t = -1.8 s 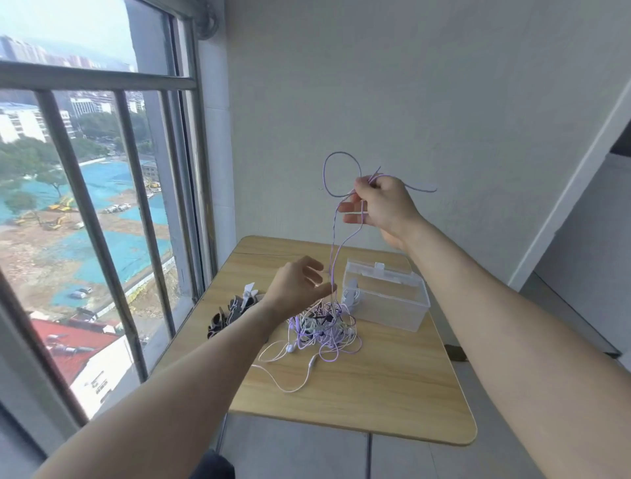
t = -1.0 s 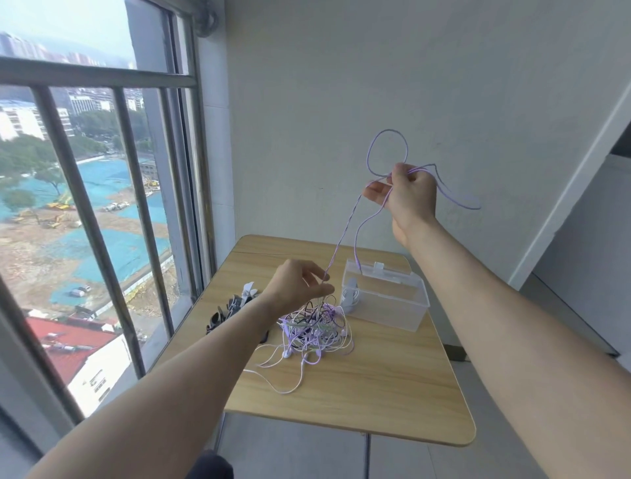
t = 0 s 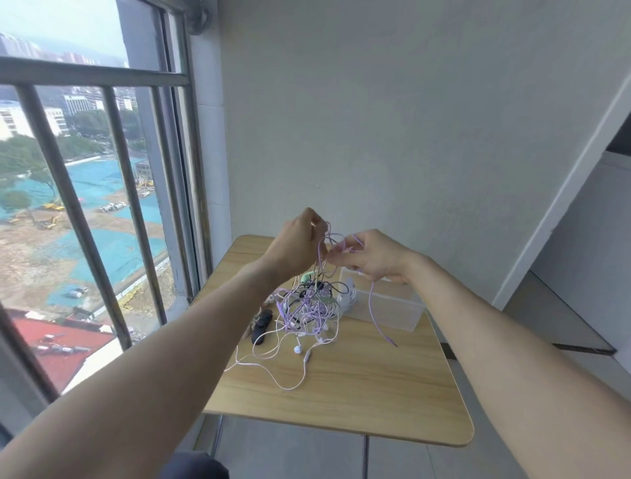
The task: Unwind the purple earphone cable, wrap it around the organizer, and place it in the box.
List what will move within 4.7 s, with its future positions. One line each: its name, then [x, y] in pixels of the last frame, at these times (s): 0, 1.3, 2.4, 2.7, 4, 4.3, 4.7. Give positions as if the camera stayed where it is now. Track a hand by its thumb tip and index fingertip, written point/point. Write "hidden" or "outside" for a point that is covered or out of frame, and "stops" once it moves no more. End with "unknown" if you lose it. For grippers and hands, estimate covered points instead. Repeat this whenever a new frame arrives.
purple earphone cable: [347, 247] [379, 253] [375, 234] [358, 242] [341, 277] [342, 281] [344, 283]
tangled bunch of earphones: [308, 308] [318, 335] [315, 343] [313, 343] [313, 347] [308, 346] [310, 340]
left hand: [321, 225]/[321, 231] [326, 305]/[311, 300] [328, 310]/[322, 307] [325, 304]/[326, 301] [327, 308]/[326, 310] [331, 315]/[312, 311] [314, 289]/[306, 295]
right hand: [324, 255]/[336, 261] [384, 243]/[374, 248] [376, 222]/[371, 228] [349, 241]/[360, 250] [335, 282]/[353, 288] [333, 289]/[352, 290] [326, 289]/[337, 300]

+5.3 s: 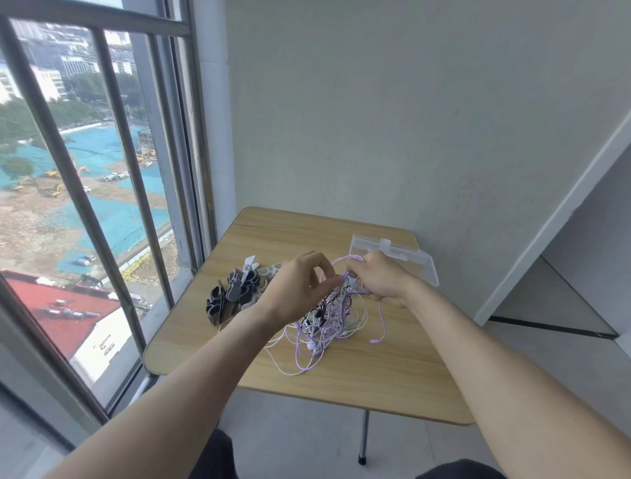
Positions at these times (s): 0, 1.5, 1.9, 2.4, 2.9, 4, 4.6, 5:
purple earphone cable: [357, 269] [356, 261] [365, 261] [386, 275] [392, 302] [387, 342] [383, 335] [372, 345]
tangled bunch of earphones: [321, 320] [323, 324] [320, 322] [312, 313] [308, 299] stops
left hand: [342, 278]/[329, 281] [346, 284]/[335, 292] [329, 277]/[316, 283] [319, 252]/[305, 248] [389, 327]/[397, 341] [294, 272]/[290, 281] [332, 314]/[345, 316] [347, 328]/[357, 335]
right hand: [350, 267]/[361, 272] [341, 259]/[339, 275] [360, 252]/[351, 269] [375, 268]/[377, 287] [395, 294]/[394, 298] [359, 314]/[362, 319] [332, 359]/[338, 356] [360, 315]/[357, 322]

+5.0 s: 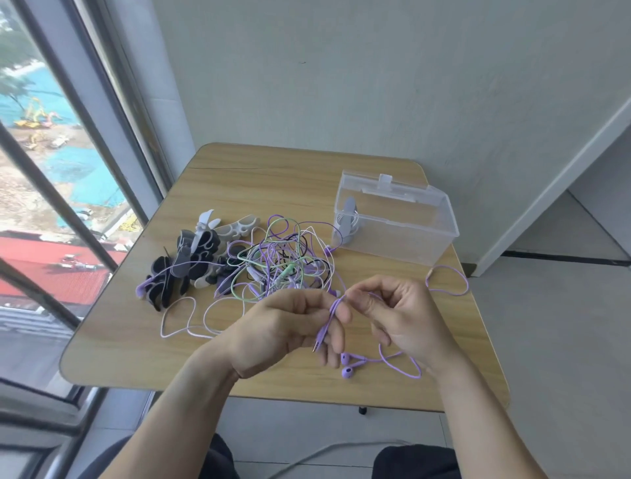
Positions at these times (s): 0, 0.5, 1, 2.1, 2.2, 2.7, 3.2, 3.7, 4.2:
purple earphone cable: [370, 336] [359, 324] [359, 320] [334, 312] [341, 323] [317, 302] [349, 303] [322, 306] [321, 284]
left hand: [332, 315]/[347, 322] [321, 300]/[334, 300] [282, 260]/[294, 254] [315, 297]/[331, 301] [326, 318]/[331, 332] [280, 250]/[302, 246] [321, 302]/[311, 334] [321, 295]/[336, 309] [316, 261]/[325, 273]
right hand: [351, 294]/[348, 301] [346, 285]/[334, 287] [365, 306]/[369, 320] [319, 342]/[307, 356] [339, 326]/[335, 345] [320, 317]/[307, 335] [359, 290]/[361, 312] [317, 349]/[314, 362] [355, 288]/[357, 310]

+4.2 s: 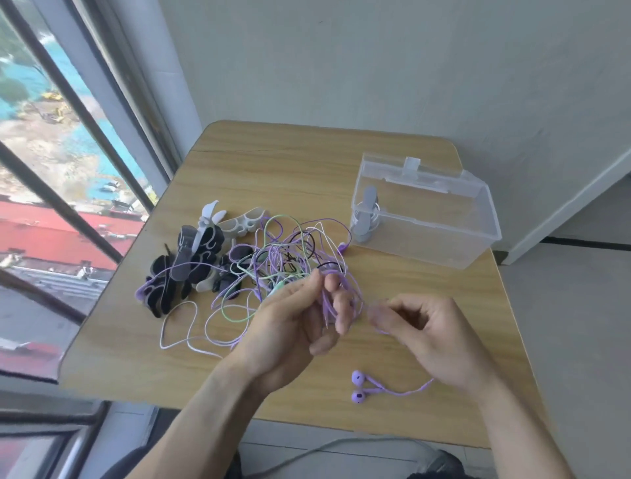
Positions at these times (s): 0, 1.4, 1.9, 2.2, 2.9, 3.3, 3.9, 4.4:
purple earphone cable: [333, 301] [306, 357] [267, 330] [324, 361] [294, 356] [340, 380] [313, 365] [346, 418]
left hand: [328, 275]/[338, 291] [316, 351]/[328, 333] [270, 320]/[291, 308] [329, 367]/[350, 355] [282, 323]/[310, 351] [343, 376]/[342, 400] [299, 340]/[310, 373] [352, 387]/[334, 435]
right hand: [374, 306]/[374, 330] outside outside/[342, 474] [324, 439]/[318, 420] [314, 410]/[311, 453] [346, 418]/[349, 454] [342, 414]/[345, 443] [355, 404]/[353, 435]

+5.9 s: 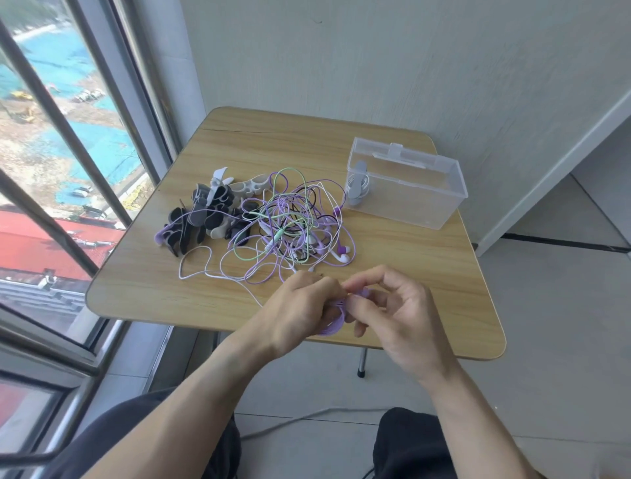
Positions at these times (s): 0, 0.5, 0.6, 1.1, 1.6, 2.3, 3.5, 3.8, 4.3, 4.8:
purple earphone cable: [337, 314] [315, 301] [318, 300] [322, 299] [322, 292] [347, 265] [340, 262] [350, 253] [348, 263] [353, 280]
black cable organizer: [176, 230] [176, 230] [176, 230] [176, 230] [176, 230] [176, 230] [151, 163] [300, 246] [314, 254] [328, 273]
left hand: [339, 285]/[342, 322] [321, 266]/[315, 294] [317, 271]/[312, 295] [306, 278]/[309, 297] [297, 276]/[298, 285] [290, 227]/[296, 230] [161, 174]/[149, 159] [310, 258]/[320, 249] [328, 260]/[322, 261] [332, 303]/[337, 266]
right hand: [347, 300]/[344, 294] [319, 296]/[312, 281] [319, 297]/[311, 284] [320, 294]/[309, 278] [317, 290]/[306, 274] [353, 254]/[341, 265] [347, 252]/[338, 265] [360, 242]/[347, 244] [352, 253]/[341, 253] [350, 271]/[338, 274]

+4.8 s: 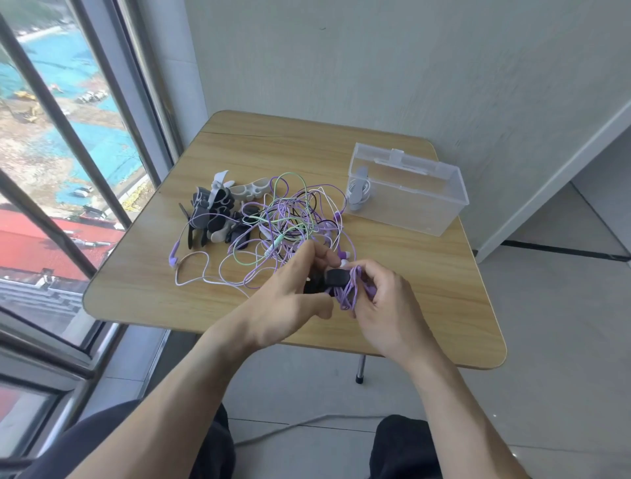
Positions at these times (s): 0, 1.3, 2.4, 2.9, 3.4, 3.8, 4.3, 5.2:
purple earphone cable: [353, 286] [357, 284] [359, 257] [350, 266] [360, 266] [357, 265] [364, 265] [367, 301]
black cable organizer: [328, 279] [342, 262] [341, 237] [340, 240] [346, 245] [333, 246] [342, 241] [358, 304]
left hand: [332, 309]/[337, 272] [353, 256]/[353, 253] [334, 248]/[354, 226] [341, 272]/[350, 219] [333, 270]/[345, 223] [333, 280]/[313, 213] [343, 266]/[337, 217] [351, 305]/[339, 318]
right hand: [350, 277]/[338, 280] [350, 257]/[353, 284] [373, 276]/[360, 247] [344, 274]/[349, 261] [360, 275]/[363, 267] [347, 270]/[362, 267] [362, 265]/[369, 261] [374, 305]/[364, 296]

